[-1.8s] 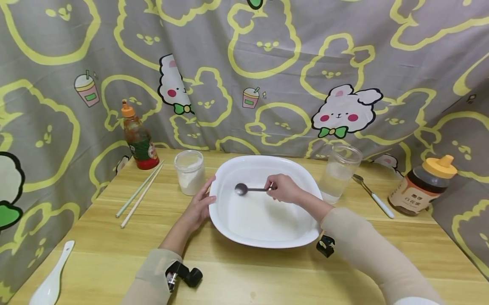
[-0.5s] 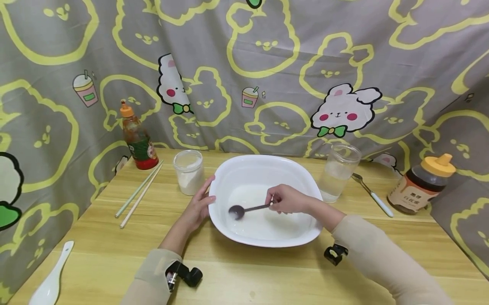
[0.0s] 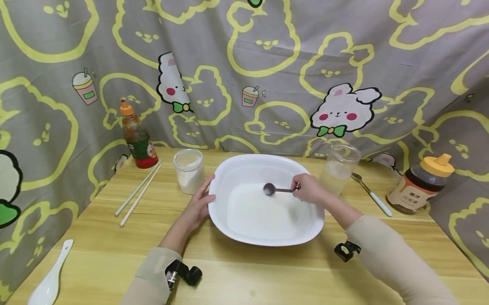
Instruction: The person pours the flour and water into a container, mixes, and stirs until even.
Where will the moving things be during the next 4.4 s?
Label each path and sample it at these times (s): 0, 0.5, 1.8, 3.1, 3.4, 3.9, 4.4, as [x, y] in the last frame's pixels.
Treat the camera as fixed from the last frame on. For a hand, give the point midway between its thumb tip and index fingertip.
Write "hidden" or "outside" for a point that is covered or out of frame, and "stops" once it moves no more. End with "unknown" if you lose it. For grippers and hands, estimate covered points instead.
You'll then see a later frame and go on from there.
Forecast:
dark brown long-handled spoon: [281, 190] [297, 212] [297, 205] [302, 214] [275, 208] [289, 205] [281, 224]
right hand: [295, 194] [314, 208] [315, 202] [318, 208] [295, 206] [309, 204] [301, 217]

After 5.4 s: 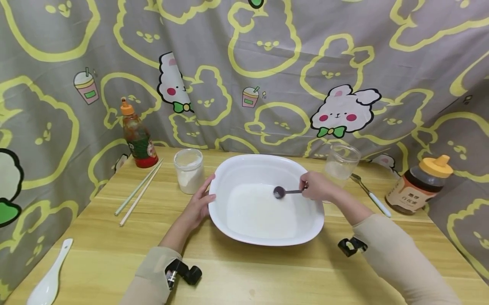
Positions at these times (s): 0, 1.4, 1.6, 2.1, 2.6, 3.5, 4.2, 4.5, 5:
dark brown long-handled spoon: [290, 191] [288, 201] [298, 215] [251, 213] [264, 188] [276, 221] [264, 187] [288, 189] [295, 221]
right hand: [305, 194] [306, 201] [315, 210] [271, 211] [279, 192] [295, 214] [277, 193] [300, 193] [314, 215]

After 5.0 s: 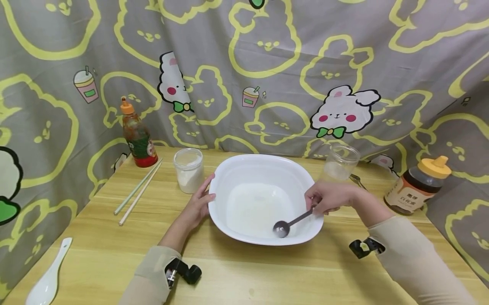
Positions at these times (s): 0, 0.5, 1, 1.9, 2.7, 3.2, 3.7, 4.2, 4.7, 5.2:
dark brown long-handled spoon: [295, 220] [273, 194] [287, 211] [280, 211] [291, 189] [293, 212] [270, 193] [300, 197] [277, 216] [270, 194]
right hand: [313, 214] [290, 197] [305, 209] [299, 210] [302, 192] [310, 208] [286, 197] [314, 196] [297, 212] [284, 198]

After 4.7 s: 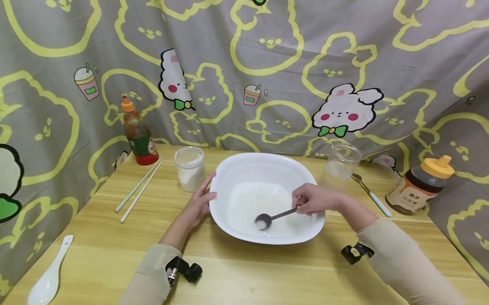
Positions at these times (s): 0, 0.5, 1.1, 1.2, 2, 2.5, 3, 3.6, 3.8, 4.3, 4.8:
dark brown long-handled spoon: [278, 215] [271, 193] [301, 216] [296, 222] [279, 195] [288, 223] [253, 204] [294, 190] [302, 199] [275, 214] [260, 192]
right hand: [298, 212] [286, 197] [319, 211] [314, 215] [293, 199] [307, 218] [269, 207] [307, 195] [318, 200] [294, 209] [275, 192]

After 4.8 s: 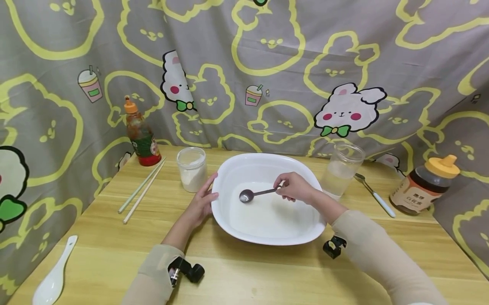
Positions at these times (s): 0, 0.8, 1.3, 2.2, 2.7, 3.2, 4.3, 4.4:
dark brown long-handled spoon: [261, 192] [292, 210] [257, 204] [301, 216] [259, 201] [289, 200] [286, 190] [293, 193]
right hand: [277, 192] [311, 210] [275, 204] [320, 212] [278, 204] [307, 203] [301, 194] [309, 196]

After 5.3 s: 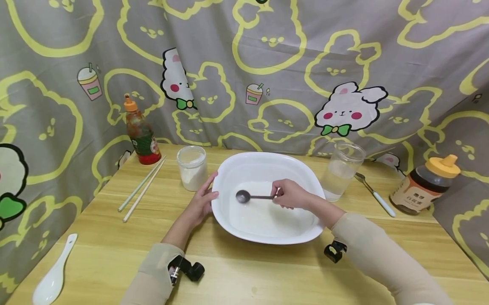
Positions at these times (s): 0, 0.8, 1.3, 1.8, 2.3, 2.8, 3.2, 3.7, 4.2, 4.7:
dark brown long-handled spoon: [258, 197] [307, 204] [271, 221] [262, 190] [300, 197] [283, 216] [261, 197] [291, 195] [280, 216] [264, 191]
right hand: [275, 202] [323, 203] [293, 215] [277, 195] [316, 198] [303, 211] [279, 198] [305, 197] [297, 213] [278, 195]

